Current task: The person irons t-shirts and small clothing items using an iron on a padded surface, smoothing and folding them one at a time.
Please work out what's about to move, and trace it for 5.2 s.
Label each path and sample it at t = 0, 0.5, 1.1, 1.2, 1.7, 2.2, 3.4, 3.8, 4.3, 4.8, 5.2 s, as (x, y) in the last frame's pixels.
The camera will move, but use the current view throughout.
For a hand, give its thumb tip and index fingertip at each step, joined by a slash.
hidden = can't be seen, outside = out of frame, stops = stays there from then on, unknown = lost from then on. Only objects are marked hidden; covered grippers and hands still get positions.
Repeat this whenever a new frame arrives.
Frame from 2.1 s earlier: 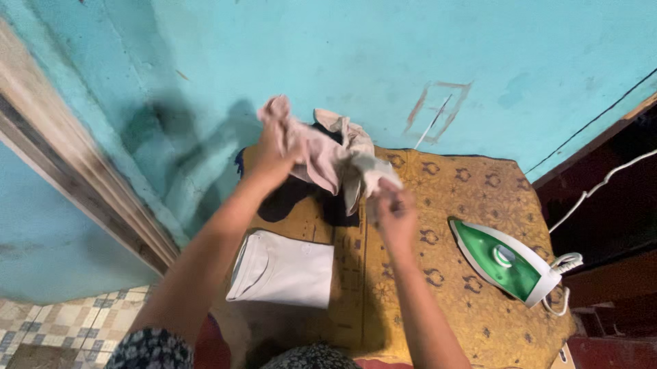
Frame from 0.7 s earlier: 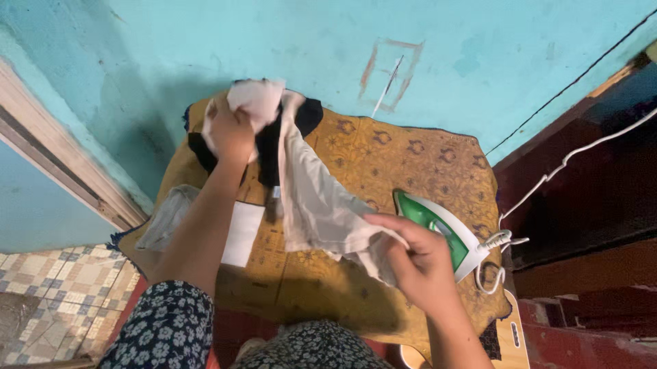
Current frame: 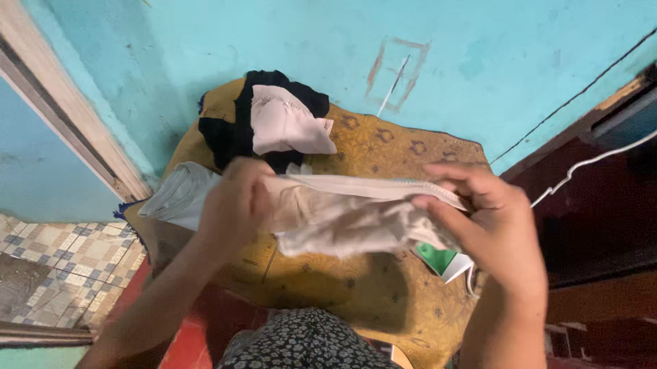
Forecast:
beige t-shirt: (354, 213) (354, 164) (334, 207) (331, 216) (327, 229) (313, 215) (322, 205) (328, 209) (312, 212) (318, 207) (303, 205)
green and white iron: (441, 258) (441, 258) (441, 258) (441, 258) (420, 230) (361, 254) (322, 239) (317, 263) (346, 243) (332, 239) (325, 230)
left hand: (264, 182)/(269, 175) (266, 91)/(270, 84) (256, 252)/(264, 238) (250, 267)/(260, 258) (260, 249)/(249, 249) (267, 229)/(257, 217) (256, 230)/(249, 222) (270, 210)/(266, 197) (267, 209)/(269, 202) (266, 225)/(257, 215) (261, 238)/(256, 229)
right hand: (421, 203)/(423, 169) (517, 117)/(509, 103) (418, 268)/(412, 259) (415, 279)/(408, 270) (421, 211)/(440, 192) (348, 253)/(361, 237) (303, 238)/(318, 221) (305, 269)/(315, 248) (325, 231)/(345, 224) (317, 237)/(330, 217) (310, 228)/(322, 211)

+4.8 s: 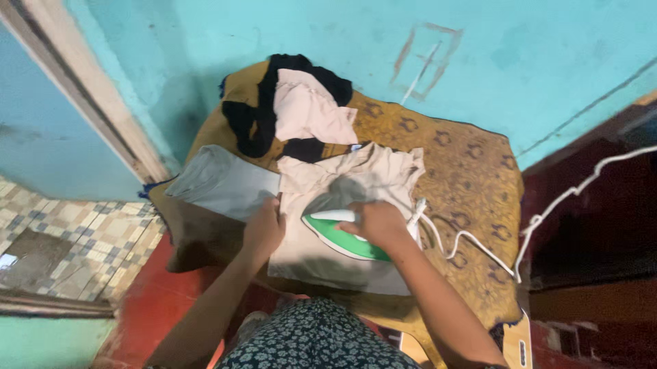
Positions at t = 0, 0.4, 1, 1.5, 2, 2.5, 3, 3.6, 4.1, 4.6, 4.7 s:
beige t-shirt: (344, 200) (331, 198) (339, 204) (336, 194) (336, 194) (336, 194) (345, 199) (338, 216) (345, 220) stops
green and white iron: (354, 232) (347, 223) (348, 233) (390, 233) (357, 219) (347, 191) (335, 235) (387, 261) (388, 250) (372, 213) (369, 199)
left hand: (284, 215)/(276, 205) (280, 229)/(274, 219) (279, 227)/(273, 222) (316, 214)/(315, 195) (290, 193)/(289, 180) (295, 246)/(288, 224) (279, 259)/(271, 257) (270, 261)/(268, 256) (314, 237)/(311, 213) (311, 234)/(298, 207) (311, 236)/(299, 208)
right hand: (339, 229)/(351, 209) (331, 220)/(343, 203) (333, 238)/(343, 218) (374, 230)/(390, 217) (346, 219)/(356, 199) (331, 183)/(344, 166) (319, 235)/(330, 214) (369, 252)/(384, 234) (378, 244)/(389, 224) (360, 209)/(370, 192) (354, 191)/(365, 178)

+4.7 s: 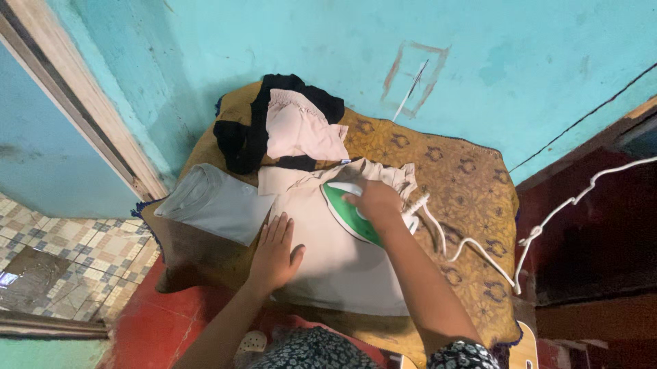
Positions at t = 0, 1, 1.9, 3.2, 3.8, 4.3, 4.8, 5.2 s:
beige t-shirt: (331, 236) (331, 236) (331, 236) (331, 236) (331, 236) (337, 242) (368, 268) (405, 178)
green and white iron: (359, 211) (408, 303) (448, 285) (452, 319) (500, 312) (526, 328) stops
left hand: (302, 249)/(290, 221) (293, 241)/(289, 220) (291, 243)/(288, 221) (289, 244)/(287, 223) (286, 253)/(277, 231) (267, 259)/(266, 263) (278, 142)/(280, 138) (276, 122)/(270, 117)
right hand: (344, 203)/(356, 190) (384, 292)/(389, 266) (407, 234)/(416, 215) (400, 251)/(414, 243) (452, 250)/(467, 231) (411, 306)/(412, 298) (545, 216)/(537, 209) (574, 224)/(569, 215)

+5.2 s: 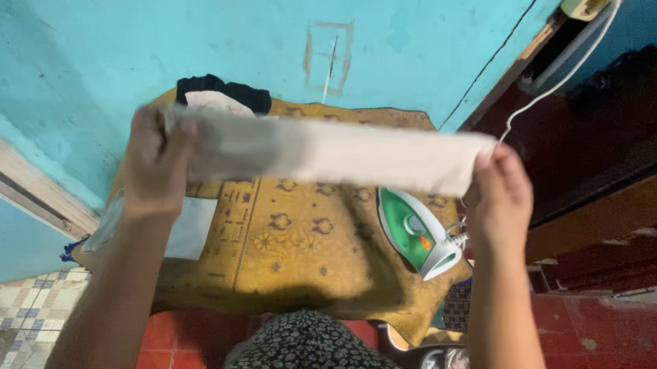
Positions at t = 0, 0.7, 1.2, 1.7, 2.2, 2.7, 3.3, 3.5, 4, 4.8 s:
beige t-shirt: (328, 152) (300, 235) (298, 232) (300, 251) (295, 248) (309, 239) (286, 232) (302, 237) stops
green and white iron: (418, 234) (418, 234) (395, 212) (285, 209) (280, 190) (263, 201) (301, 249) (349, 222) (356, 213) (350, 259)
left hand: (188, 125)/(182, 122) (226, 300)/(222, 295) (225, 207)/(215, 210) (229, 179)/(219, 177) (225, 179)/(219, 178) (225, 175)/(220, 174) (235, 178)/(226, 172) (279, 201)/(277, 184) (273, 207)/(258, 183) (268, 207)/(254, 183)
right hand: (481, 160)/(476, 153) (395, 285)/(398, 274) (391, 202)/(406, 191) (270, 201)/(288, 196) (265, 179)/(288, 177) (255, 182)/(276, 184) (294, 238)/(315, 233) (345, 195)/(367, 202) (354, 190)/(372, 195) (339, 246)/(358, 244)

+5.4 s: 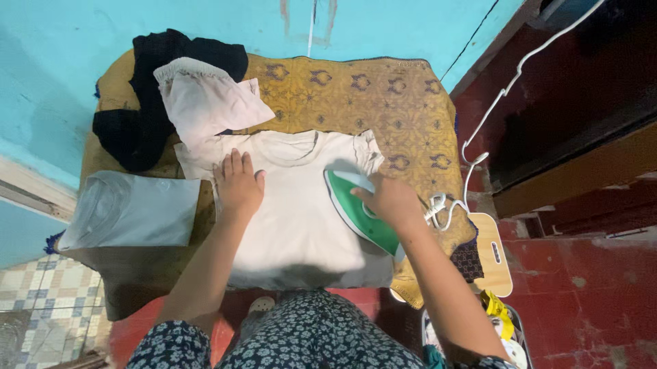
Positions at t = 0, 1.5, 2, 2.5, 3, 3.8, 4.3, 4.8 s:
beige t-shirt: (303, 205) (292, 227) (305, 233) (298, 231) (303, 236) (299, 230) stops
green and white iron: (364, 209) (428, 208) (428, 208) (428, 208) (428, 208) (388, 197) (358, 190) (390, 190)
left hand: (263, 174)/(245, 153) (233, 206)/(219, 196) (309, 177)/(307, 170) (292, 182)/(296, 173) (333, 196)/(336, 171) (286, 181)/(274, 176) (281, 179)/(273, 183) (292, 186)/(288, 180)
right hand: (351, 194)/(370, 185) (363, 200)/(365, 191) (363, 179)/(364, 166) (328, 214)/(336, 181) (332, 227)/(345, 197) (373, 188)/(381, 170) (340, 189)/(345, 170) (372, 175)/(379, 164)

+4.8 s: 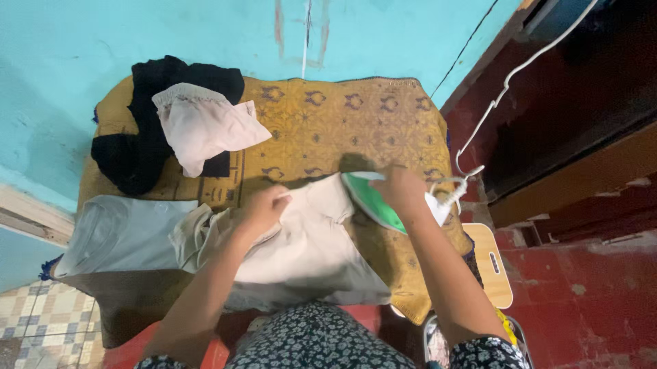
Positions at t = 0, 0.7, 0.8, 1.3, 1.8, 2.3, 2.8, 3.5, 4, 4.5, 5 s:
beige t-shirt: (298, 244) (297, 48) (333, 74) (307, 177) (307, 177) (307, 177) (305, 168) (347, 144) (304, 131) (294, 167) (284, 171)
green and white iron: (388, 200) (413, 206) (413, 206) (405, 194) (367, 247) (362, 246) (389, 219) (425, 215) (425, 215) (425, 215) (404, 204)
right hand: (370, 185)/(376, 175) (446, 59)/(431, 35) (428, 119)/(413, 109) (390, 190)/(398, 165) (365, 236)/(362, 212) (356, 234)/(356, 217) (385, 201)/(384, 180) (364, 277)/(414, 201) (426, 156)/(430, 149) (377, 248)/(371, 232) (401, 184)/(413, 162)

